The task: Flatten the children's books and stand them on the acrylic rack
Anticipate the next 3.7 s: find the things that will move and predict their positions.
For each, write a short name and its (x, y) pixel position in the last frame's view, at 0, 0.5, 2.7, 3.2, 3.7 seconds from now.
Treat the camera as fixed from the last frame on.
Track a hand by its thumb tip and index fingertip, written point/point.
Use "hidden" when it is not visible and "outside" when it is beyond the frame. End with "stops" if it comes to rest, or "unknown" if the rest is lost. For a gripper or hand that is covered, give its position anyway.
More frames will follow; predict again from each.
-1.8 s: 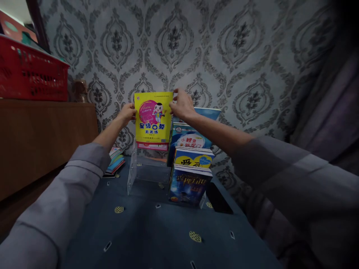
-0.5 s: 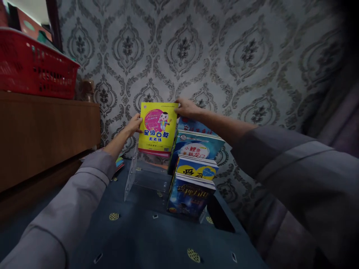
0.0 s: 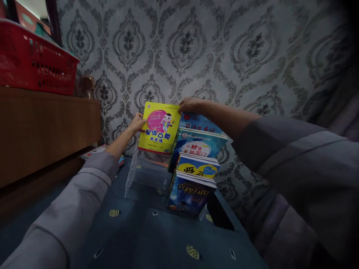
left hand: (149, 121)/(145, 116) (149, 126)/(148, 119) (153, 128)/(152, 127) (148, 133)/(149, 126) (146, 134)/(149, 128)

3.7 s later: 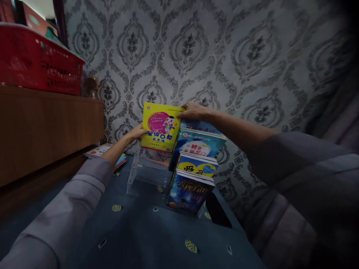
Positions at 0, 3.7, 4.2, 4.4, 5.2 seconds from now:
white picture book with red-brown border: (100, 151) (110, 152) (110, 151) (109, 152) (100, 200)
left hand: (149, 133)/(151, 127) (92, 160)/(97, 151) (99, 159)/(103, 156) (100, 160)/(101, 160) (101, 219)/(102, 219)

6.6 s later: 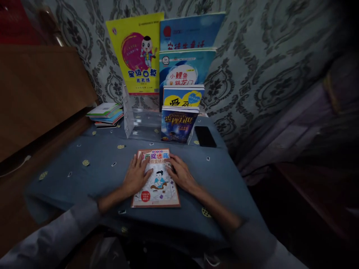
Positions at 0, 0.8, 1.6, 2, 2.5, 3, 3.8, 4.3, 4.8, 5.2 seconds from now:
white picture book with red-brown border: (155, 178) (165, 182) (164, 183) (165, 182) (163, 184) (165, 184) (164, 182) (173, 174) stops
left hand: (151, 170)/(148, 158) (154, 165)/(156, 157) (172, 165)/(178, 157) (172, 165)/(178, 156) (173, 164)/(180, 157) (172, 165)/(180, 158) (154, 168)/(161, 163) (161, 160)/(167, 155) (162, 155)/(166, 151) (171, 155)/(176, 151)
right hand: (167, 166)/(163, 161) (178, 169)/(173, 162) (177, 168)/(173, 159) (176, 164)/(174, 155) (183, 161)/(179, 148) (181, 159)/(177, 151) (179, 164)/(173, 159) (183, 161)/(179, 159) (181, 164)/(177, 159) (180, 165)/(176, 160)

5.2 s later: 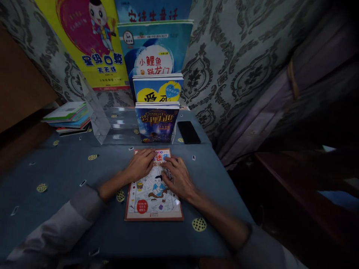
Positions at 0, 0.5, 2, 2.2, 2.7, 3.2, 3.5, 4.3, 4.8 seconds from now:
white picture book with red-brown border: (154, 184) (146, 185) stops
left hand: (152, 160)/(159, 154) (158, 160)/(168, 154) (137, 157)/(138, 156) (137, 157)/(139, 156) (137, 158)/(139, 155) (137, 158)/(140, 155) (138, 158)/(141, 154) (143, 160)/(148, 153) (149, 161)/(152, 154)
right hand: (163, 172)/(159, 166) (161, 174)/(156, 169) (163, 164)/(160, 155) stops

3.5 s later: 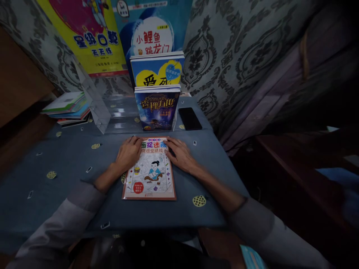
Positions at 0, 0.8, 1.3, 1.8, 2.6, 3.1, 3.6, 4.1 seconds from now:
white picture book with red-brown border: (150, 168) (150, 168) (150, 168) (149, 168) (143, 170) stops
left hand: (141, 145)/(143, 142) (145, 147)/(150, 140) (151, 148)/(154, 142) (151, 147)/(155, 142) (169, 160)/(174, 150) (172, 164)/(176, 156) (156, 149)/(158, 140) (151, 146)/(152, 137)
right hand: (165, 151)/(161, 142) (165, 151)/(161, 142) (166, 151)/(162, 142) (166, 150)/(162, 140) (178, 149)/(171, 140) (178, 149)/(170, 145) (174, 152)/(169, 151) (171, 158)/(167, 155)

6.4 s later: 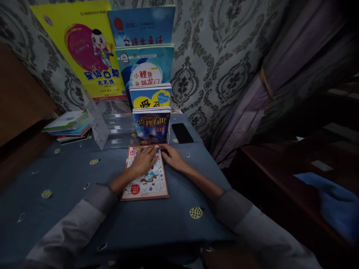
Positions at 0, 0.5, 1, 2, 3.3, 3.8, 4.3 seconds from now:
left hand: (157, 156)/(159, 148) (157, 154)/(162, 148) (157, 158)/(163, 154) (161, 187)/(168, 180) (127, 196)/(134, 185) (136, 163)/(131, 153) (137, 163)/(133, 157)
right hand: (163, 153)/(155, 146) (166, 166)/(156, 160) (165, 171)/(157, 165) (171, 193)/(159, 190) (175, 220)/(165, 216) unknown

